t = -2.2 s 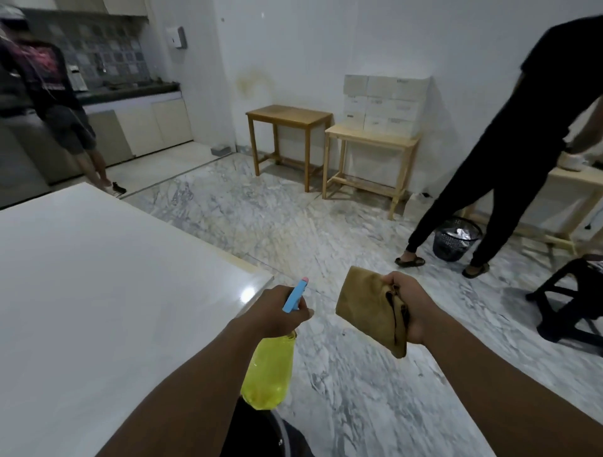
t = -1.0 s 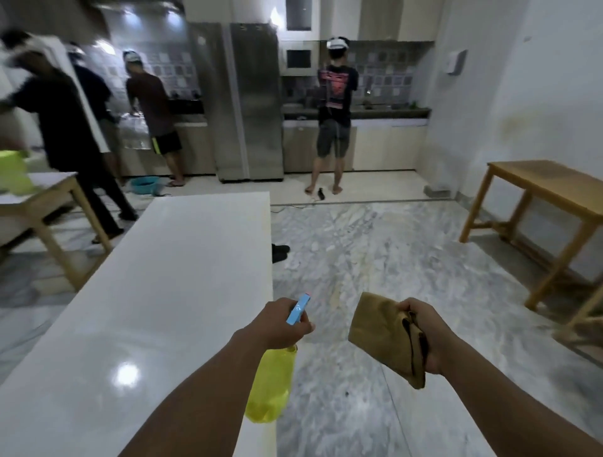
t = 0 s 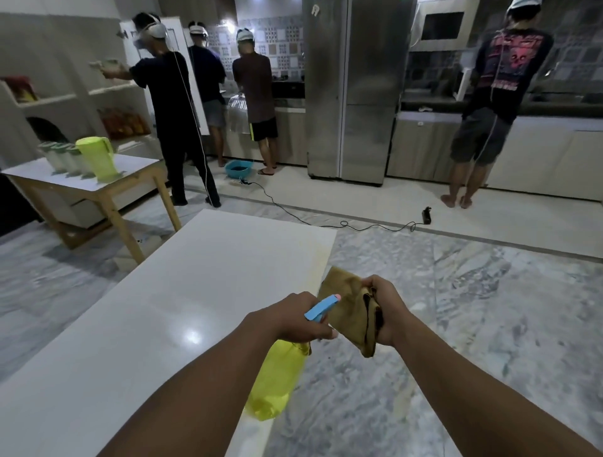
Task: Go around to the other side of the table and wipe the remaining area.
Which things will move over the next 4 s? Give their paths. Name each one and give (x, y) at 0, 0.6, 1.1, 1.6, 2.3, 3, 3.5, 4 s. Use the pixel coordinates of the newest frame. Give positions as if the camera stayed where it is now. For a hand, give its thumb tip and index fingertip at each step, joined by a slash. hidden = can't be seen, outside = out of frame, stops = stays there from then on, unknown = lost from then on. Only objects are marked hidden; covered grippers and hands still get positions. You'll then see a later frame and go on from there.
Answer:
yellow spray bottle with blue trigger: (282, 365) (284, 278) (285, 253) (290, 249) (284, 268) (248, 409) outside outside
folded tan cloth: (351, 309) (351, 252) (335, 221) (320, 243) (317, 251) (293, 314) (267, 377) (243, 434)
left hand: (335, 335)/(318, 333) (313, 253)/(303, 256) (304, 234)/(296, 236) (302, 235)/(295, 235) (295, 251)/(287, 253) (265, 358)/(253, 362) outside outside
right hand: (364, 284)/(342, 296) (355, 238)/(352, 237) (334, 207)/(333, 215) (313, 232)/(323, 225) (314, 243)/(318, 234) (288, 305)/(291, 290) (263, 370)/(268, 346) (236, 430)/(245, 395)

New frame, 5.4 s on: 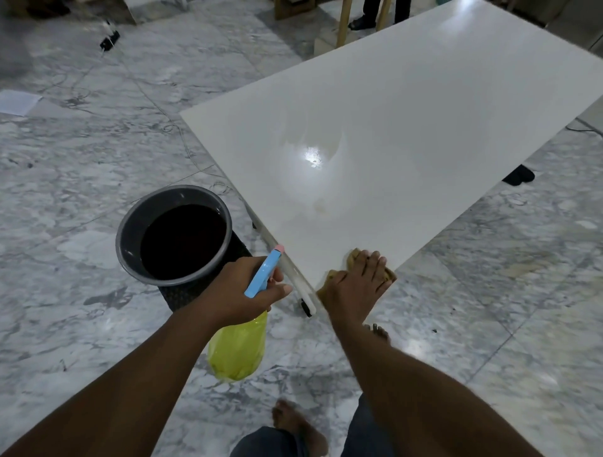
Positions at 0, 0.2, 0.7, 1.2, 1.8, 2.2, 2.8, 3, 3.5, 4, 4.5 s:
yellow spray bottle with blue trigger: (241, 333) (258, 326) (354, 276) (336, 287) (180, 396) (169, 414) (190, 427) (180, 431) (295, 384) (519, 276) (594, 137)
folded tan cloth: (351, 276) (335, 297) (452, 228) (422, 231) (259, 393) (322, 354) (347, 296) (323, 330) (440, 347) outside outside
left hand: (290, 285)/(276, 286) (310, 281)/(295, 280) (411, 244)/(394, 240) (396, 262)/(381, 255) (253, 363)/(239, 356) (253, 381)/(241, 373) (272, 383)/(259, 370) (262, 390)/(249, 376) (377, 367)/(361, 349) outside/(588, 260) outside
right hand: (346, 276)/(365, 255) (331, 294)/(338, 273) (502, 205)/(453, 203) (426, 229)/(420, 219) (278, 363)/(266, 360) (354, 354)/(327, 331) (340, 325)/(332, 299) (334, 350)/(317, 328) (472, 343)/(440, 321) outside outside

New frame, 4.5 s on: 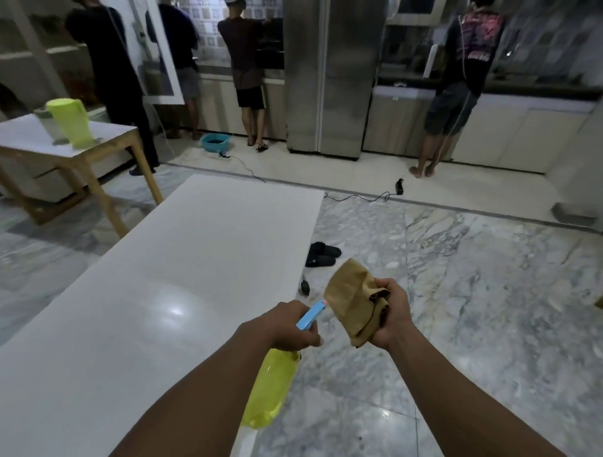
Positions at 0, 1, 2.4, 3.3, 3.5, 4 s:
yellow spray bottle with blue trigger: (274, 373) (309, 202) (305, 192) (292, 229) (281, 268) (235, 379)
folded tan cloth: (356, 302) (338, 190) (316, 196) (310, 220) (302, 243) (286, 292)
left hand: (321, 341)/(311, 340) (331, 183)/(323, 184) (307, 184)/(303, 180) (295, 211)/(288, 214) (283, 243)/(276, 245) (236, 330)/(227, 334)
right hand: (369, 283)/(349, 282) (344, 176)/(332, 183) (317, 191)/(324, 190) (306, 222)/(316, 219) (297, 246)/(308, 241) (279, 298)/(294, 289)

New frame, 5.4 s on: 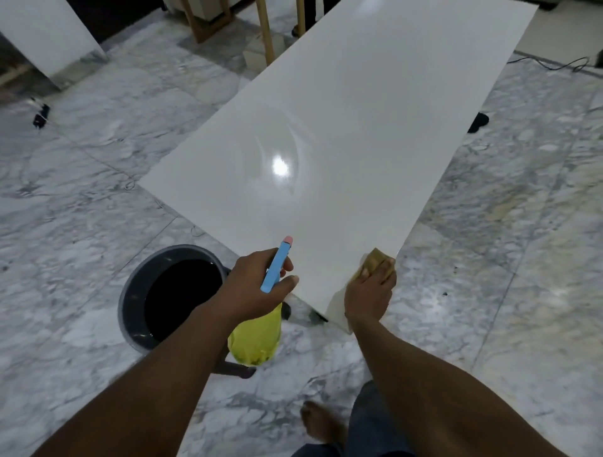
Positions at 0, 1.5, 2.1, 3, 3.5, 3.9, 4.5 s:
yellow spray bottle with blue trigger: (257, 322) (129, 435) outside outside outside outside (89, 74)
folded tan cloth: (374, 266) (279, 362) (109, 294) outside (14, 134) (57, 88) (117, 105)
left hand: (296, 277)/(289, 273) (177, 378)/(168, 372) outside outside outside outside (107, 68)/(118, 65)
right hand: (367, 271)/(391, 263) (273, 339)/(282, 349) (137, 257)/(111, 273) (6, 126)/outside (26, 101)/(18, 116) (72, 54)/(65, 76) (135, 78)/(128, 97)

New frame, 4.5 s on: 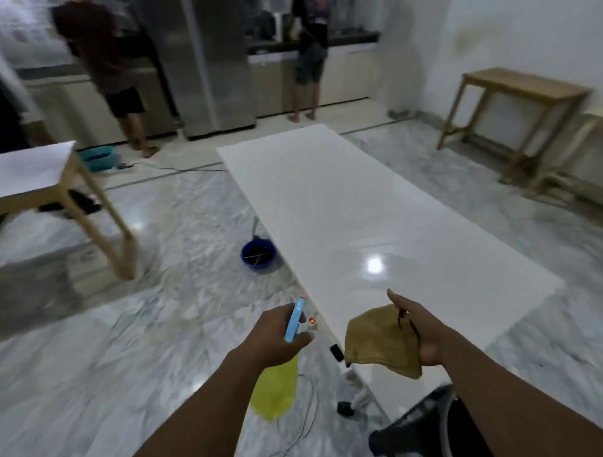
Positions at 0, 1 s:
yellow spray bottle with blue trigger: (277, 375) (367, 291)
folded tan cloth: (383, 340) (424, 300)
left hand: (313, 332)/(303, 322) (403, 281)/(399, 265)
right hand: (387, 292)/(371, 324) (405, 302)/(428, 298)

